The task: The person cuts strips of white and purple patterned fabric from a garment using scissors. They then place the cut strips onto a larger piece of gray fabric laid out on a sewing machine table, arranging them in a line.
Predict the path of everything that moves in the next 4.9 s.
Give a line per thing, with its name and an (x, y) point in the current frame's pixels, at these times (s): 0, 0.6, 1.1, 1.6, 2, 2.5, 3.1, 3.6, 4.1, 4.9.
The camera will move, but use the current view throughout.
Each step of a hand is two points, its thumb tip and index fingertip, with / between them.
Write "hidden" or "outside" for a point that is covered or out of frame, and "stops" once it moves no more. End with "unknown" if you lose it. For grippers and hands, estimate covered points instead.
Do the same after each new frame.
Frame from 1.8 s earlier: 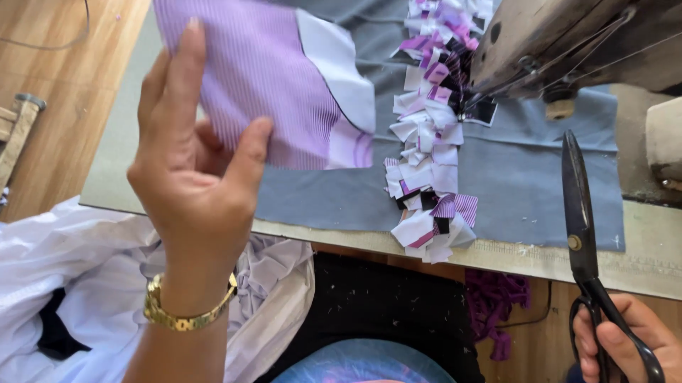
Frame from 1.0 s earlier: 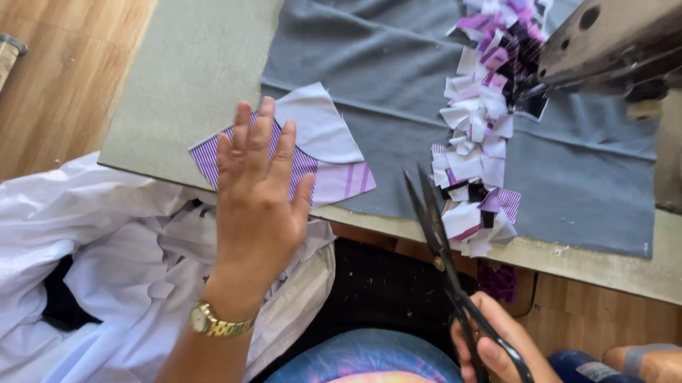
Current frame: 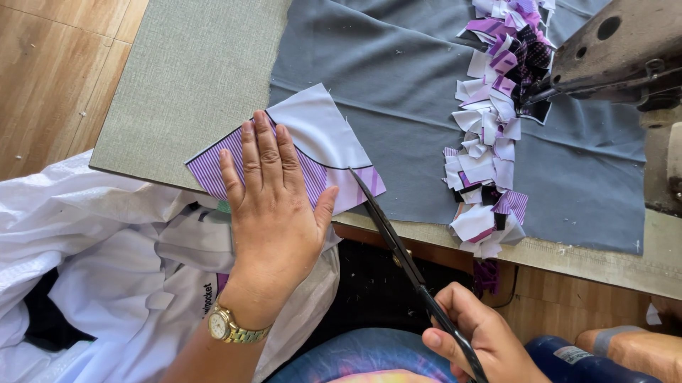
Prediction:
black scissors: (409, 268) (397, 244) (385, 220) (374, 199) (367, 182) (439, 265) (396, 273) (387, 267) (374, 252) (347, 213)
purple striped and white fabric piece: (290, 152) (288, 153) (288, 152) (289, 151) (291, 149) (277, 161) stops
left hand: (336, 185)/(280, 125) (337, 187)/(279, 125) (338, 187)/(279, 125) (337, 187)/(280, 125) (337, 187)/(281, 124) (308, 181)/(262, 127) (310, 194)/(263, 138) (309, 195)/(263, 138) (308, 197)/(261, 140) (309, 198)/(251, 137)
right hand: (425, 331)/(441, 326) (411, 299)/(428, 299) (395, 270)/(422, 274) (380, 244)/(410, 250) (368, 223)/(397, 228) (474, 330)/(467, 321) (428, 349)/(434, 337) (403, 331)/(422, 325) (386, 306)/(406, 305) (355, 264)/(390, 266)

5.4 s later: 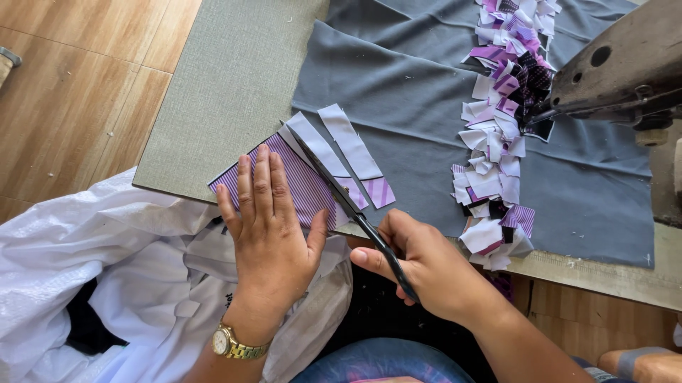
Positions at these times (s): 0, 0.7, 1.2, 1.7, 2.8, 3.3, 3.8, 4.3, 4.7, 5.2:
black scissors: (350, 209) (390, 256) (450, 264) (442, 267) (439, 266) (440, 263) (438, 259) (437, 257) (425, 261) (435, 277)
purple striped and white fabric piece: (288, 179) (286, 181) (291, 185) (281, 163) (333, 180) (351, 151) (338, 171) (346, 174) (339, 175) (340, 174)
left hand: (326, 210)/(275, 155) (322, 209)/(285, 154) (326, 204)/(296, 167) (297, 153)/(294, 155) (316, 159)/(309, 150) (330, 170)/(318, 119) (328, 205)/(302, 151) (325, 198)/(305, 155) (362, 210)/(327, 157) (362, 214)/(321, 161)
right hand: (352, 254)/(385, 256) (404, 302)/(429, 304) (458, 310)/(475, 318) (446, 317)/(468, 327) (445, 318)/(465, 324) (446, 315)/(469, 321) (447, 314)/(467, 319) (452, 311)/(460, 313) (451, 320)/(454, 317) (487, 338)/(471, 341)

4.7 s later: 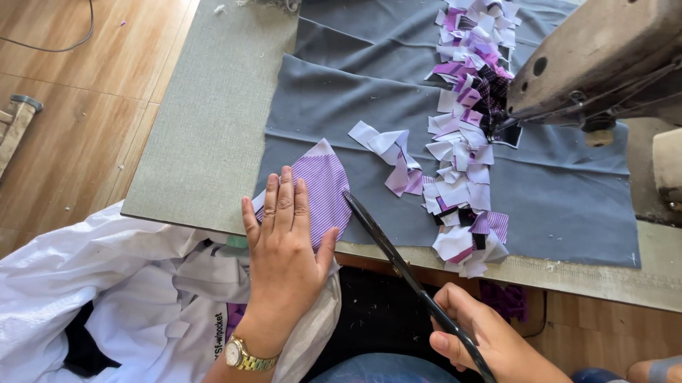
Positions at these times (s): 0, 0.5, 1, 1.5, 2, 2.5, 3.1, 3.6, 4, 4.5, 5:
black scissors: (405, 273) (412, 288) (399, 275) (384, 257) (374, 245) (370, 231) (428, 290) (394, 294) (389, 286) (377, 273) (361, 256)
purple striped and white fabric piece: (311, 195) (311, 194) (309, 197) (308, 197) (307, 199) (311, 195) (305, 204) stops
left hand: (338, 227)/(300, 179) (338, 230)/(294, 182) (339, 232)/(292, 183) (339, 232)/(290, 183) (339, 233)/(290, 183) (337, 233)/(290, 180) (309, 232)/(273, 189) (316, 234)/(276, 188) (316, 236)/(275, 188) stops
right hand: (430, 331)/(437, 328) (458, 346)/(451, 351) (414, 328)/(433, 325) (396, 311)/(420, 309) (385, 295)/(415, 295) (375, 276)/(408, 275) (457, 352)/(462, 352) (416, 355)/(432, 347) (409, 349)/(427, 340) (390, 327)/(415, 324) (369, 307)/(397, 303)

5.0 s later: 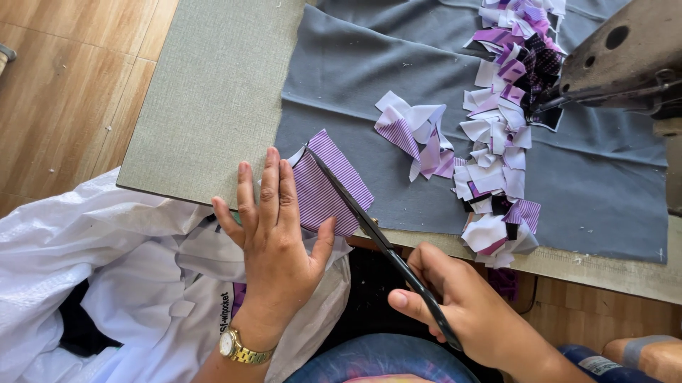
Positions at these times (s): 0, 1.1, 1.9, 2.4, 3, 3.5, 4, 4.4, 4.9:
black scissors: (382, 240) (433, 262) (433, 282) (410, 269) (396, 252) (383, 233) (376, 215) (435, 274) outside
purple striped and white fabric piece: (322, 185) (328, 198) (322, 166) (319, 164) (318, 165) (320, 164) (325, 164) (317, 173) (338, 168)
left hand: (335, 219)/(286, 163) (321, 177)/(321, 173) (327, 196)/(295, 156) (338, 200)/(282, 146) (341, 203)/(273, 146) (342, 202)/(275, 142) (345, 203)/(280, 142) (325, 206)/(281, 146) (339, 160)/(327, 135)
right hand: (389, 295)/(418, 291) (441, 317)/(462, 316) (470, 359)/(483, 348) (433, 334)/(449, 325) (418, 312)/(442, 307) (402, 294)/(432, 290) (378, 262)/(418, 262) (456, 328)/(458, 312) (652, 300)/(665, 307)

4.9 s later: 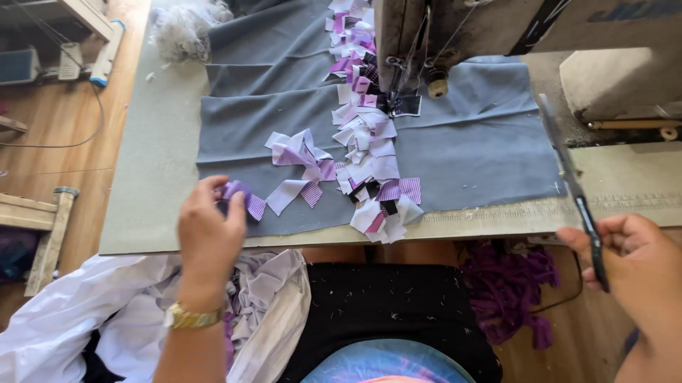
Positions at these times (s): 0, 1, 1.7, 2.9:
black scissors: (573, 186) (525, 155) (507, 153) (492, 149)
bunch of white and purple fabric strips: (298, 165) (275, 174) (636, 127) (576, 159)
left hand: (236, 192)/(225, 178) (272, 197)/(284, 174) (629, 152)/(616, 154) (442, 248)/(422, 241)
right hand: (560, 231)/(583, 235) (504, 197)/(537, 202) (506, 220)/(525, 208) (472, 232)/(475, 236)

